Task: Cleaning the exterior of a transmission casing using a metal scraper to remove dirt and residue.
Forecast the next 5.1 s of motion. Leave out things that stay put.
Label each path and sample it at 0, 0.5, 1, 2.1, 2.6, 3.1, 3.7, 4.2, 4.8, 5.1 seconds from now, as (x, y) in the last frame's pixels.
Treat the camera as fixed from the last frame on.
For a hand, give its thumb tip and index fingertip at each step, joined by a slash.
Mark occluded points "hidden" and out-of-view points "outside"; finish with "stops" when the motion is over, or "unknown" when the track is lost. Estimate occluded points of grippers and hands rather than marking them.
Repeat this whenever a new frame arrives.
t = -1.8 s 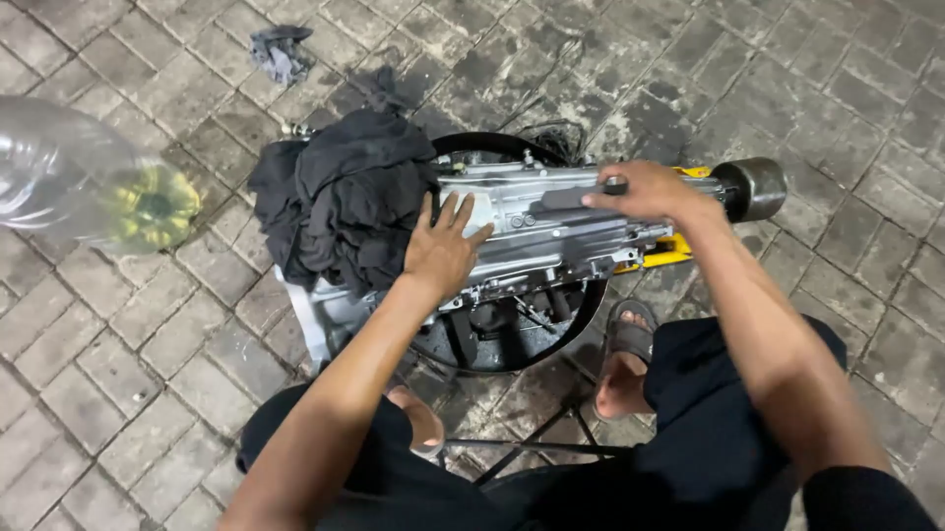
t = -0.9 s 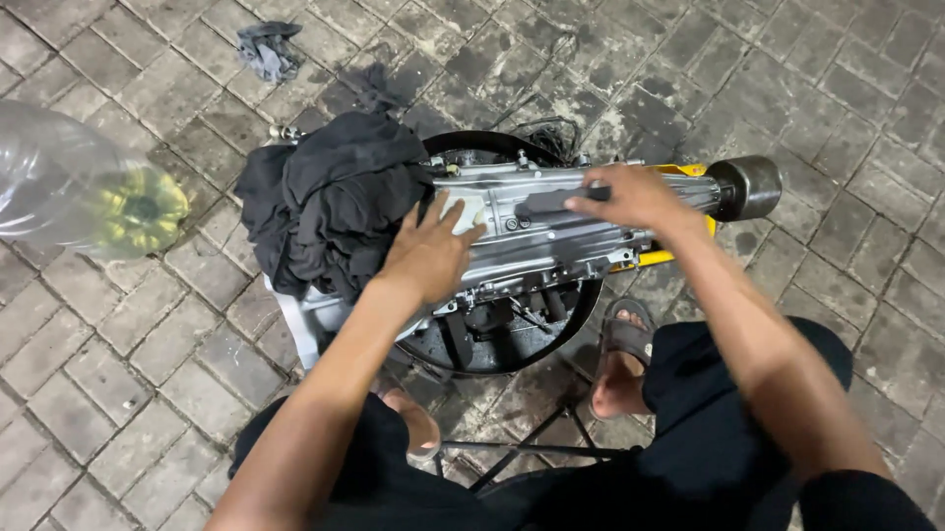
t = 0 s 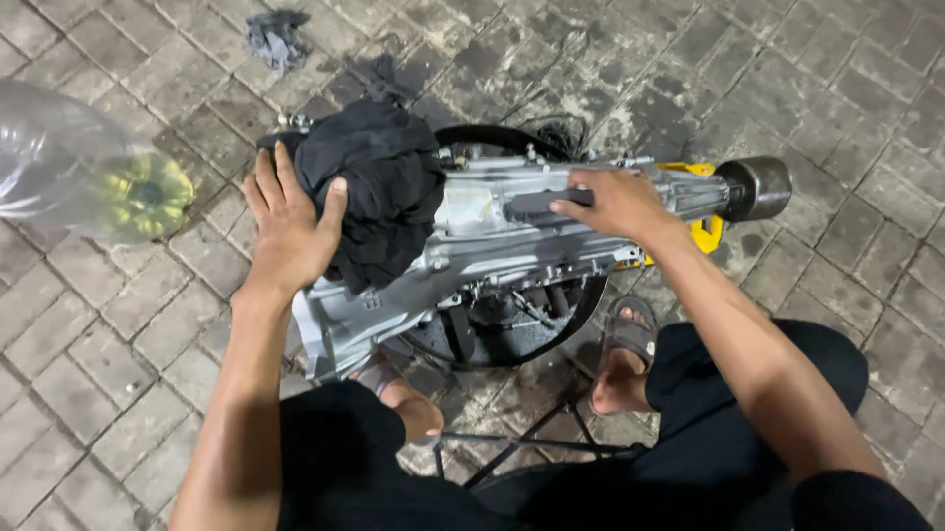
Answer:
dark flat scraper brush: (548, 202) (532, 203) (575, 194) (588, 204) (578, 200) (532, 206) (557, 199) (536, 199) (583, 187) (568, 199)
right hand: (550, 208)/(567, 200) (537, 211)/(547, 205) (584, 199)/(598, 192) (587, 224)/(617, 202) (591, 221)/(600, 198) (548, 228)/(554, 203) (573, 223)/(581, 198) (550, 225)/(558, 197) (592, 213)/(608, 193) (583, 220)/(595, 200)

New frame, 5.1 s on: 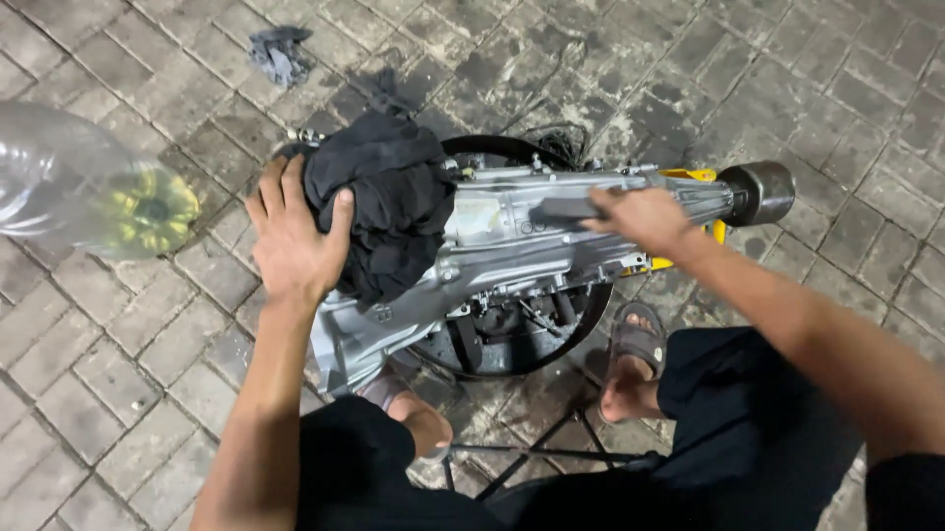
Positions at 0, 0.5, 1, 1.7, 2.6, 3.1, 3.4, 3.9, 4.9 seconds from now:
dark flat scraper brush: (574, 209) (580, 212) (543, 218) (576, 208) (550, 219) (552, 214) (538, 217) (584, 210) (547, 214)
left hand: (347, 194)/(300, 161) (349, 194)/(301, 160) (348, 191)/(301, 159) (346, 190)/(300, 161) (353, 192)/(302, 160) (348, 207)/(305, 167) (353, 218)/(313, 168) (351, 215)/(310, 166) (347, 212)/(310, 167)
right hand: (589, 229)/(601, 209) (590, 239)/(605, 219) (548, 239)/(562, 216) (576, 219)/(615, 225) (546, 231)/(581, 221) (554, 230)/(579, 218) (538, 226)/(564, 212) (584, 226)/(610, 216) (550, 230)/(586, 230)

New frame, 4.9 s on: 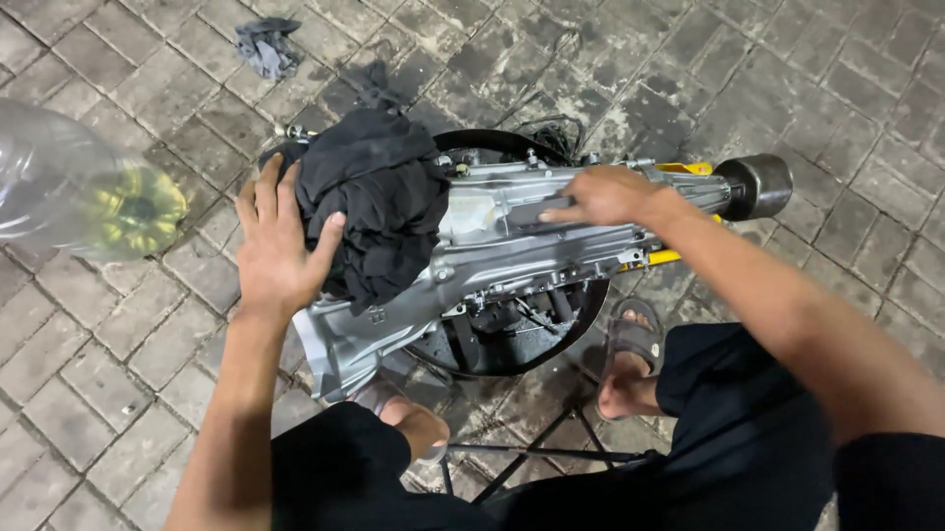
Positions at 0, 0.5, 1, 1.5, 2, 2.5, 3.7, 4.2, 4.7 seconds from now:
dark flat scraper brush: (543, 209) (573, 202) (542, 207) (577, 200) (538, 210) (561, 205) (583, 196) (543, 218) (559, 210)
right hand: (546, 226)/(583, 225) (571, 213)/(620, 224) (545, 217)/(585, 225) (573, 207)/(619, 222) (532, 223)/(583, 230) (557, 209)/(602, 227) (581, 209)/(625, 222) (546, 229)/(584, 237) (551, 225)/(598, 241)

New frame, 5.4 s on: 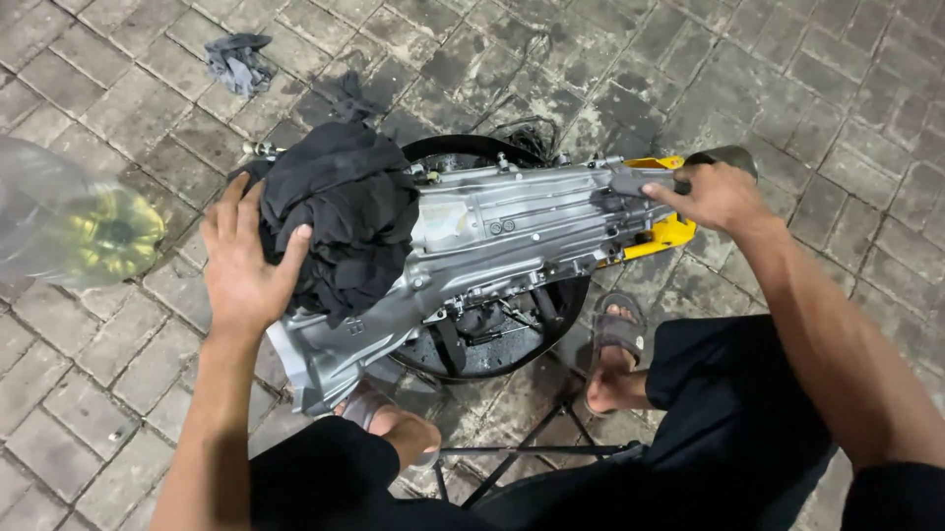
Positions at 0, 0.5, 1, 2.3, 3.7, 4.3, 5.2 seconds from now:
dark flat scraper brush: (647, 183) (611, 197) (606, 196) (582, 206) (531, 226) (505, 234) (615, 211)
right hand: (645, 192)/(674, 196) (610, 213)/(631, 196) (610, 212)/(629, 190) (578, 218)/(604, 200) (529, 236)/(551, 223) (509, 253)/(531, 229) (617, 222)/(638, 207)

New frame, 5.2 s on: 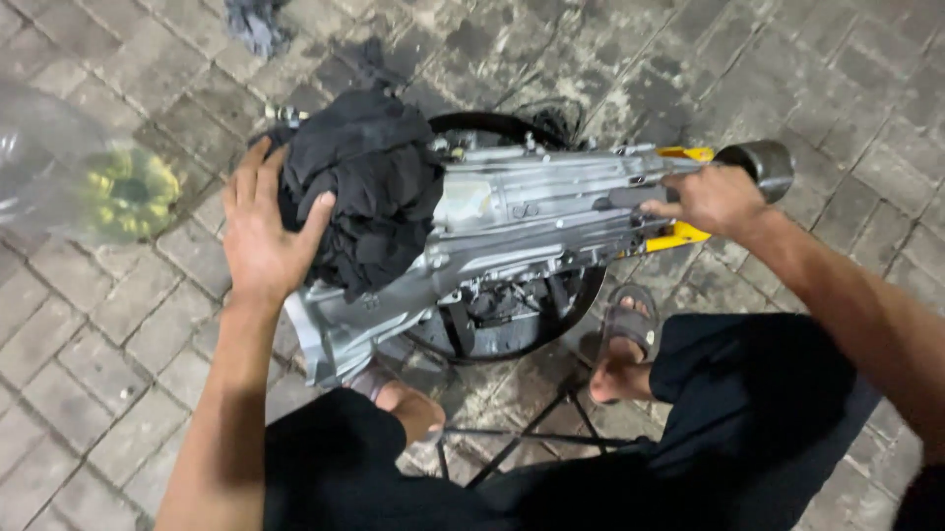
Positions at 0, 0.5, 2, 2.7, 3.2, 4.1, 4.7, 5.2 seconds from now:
dark flat scraper brush: (642, 196) (640, 195) (672, 182) (665, 206) (640, 192) (647, 192) (667, 186) (614, 194)
right hand: (644, 207)/(667, 193) (643, 214)/(662, 198) (671, 192)/(697, 176) (668, 239)/(672, 183) (662, 203)/(644, 175) (675, 203)/(651, 177) (684, 195)/(673, 169) (650, 209)/(624, 187)

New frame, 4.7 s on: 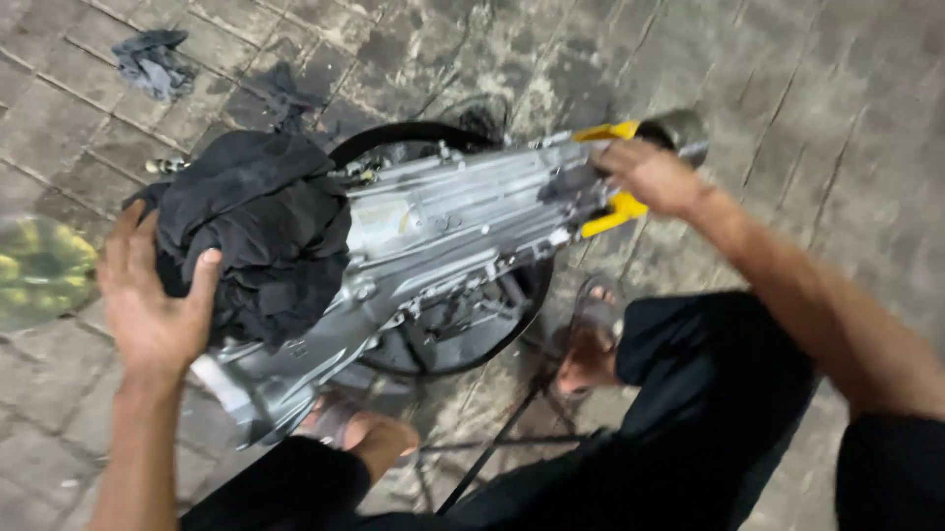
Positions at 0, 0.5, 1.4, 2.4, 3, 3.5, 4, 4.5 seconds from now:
dark flat scraper brush: (586, 176) (537, 191) (586, 201) (567, 181) (585, 175) (596, 179) (586, 177) (587, 176)
right hand: (603, 182)/(589, 157) (574, 200)/(545, 183) (594, 224)/(587, 189) (603, 183)/(559, 179) (644, 167)/(583, 172) (608, 181)/(593, 163) (573, 166)/(607, 159) (581, 176)/(610, 169)

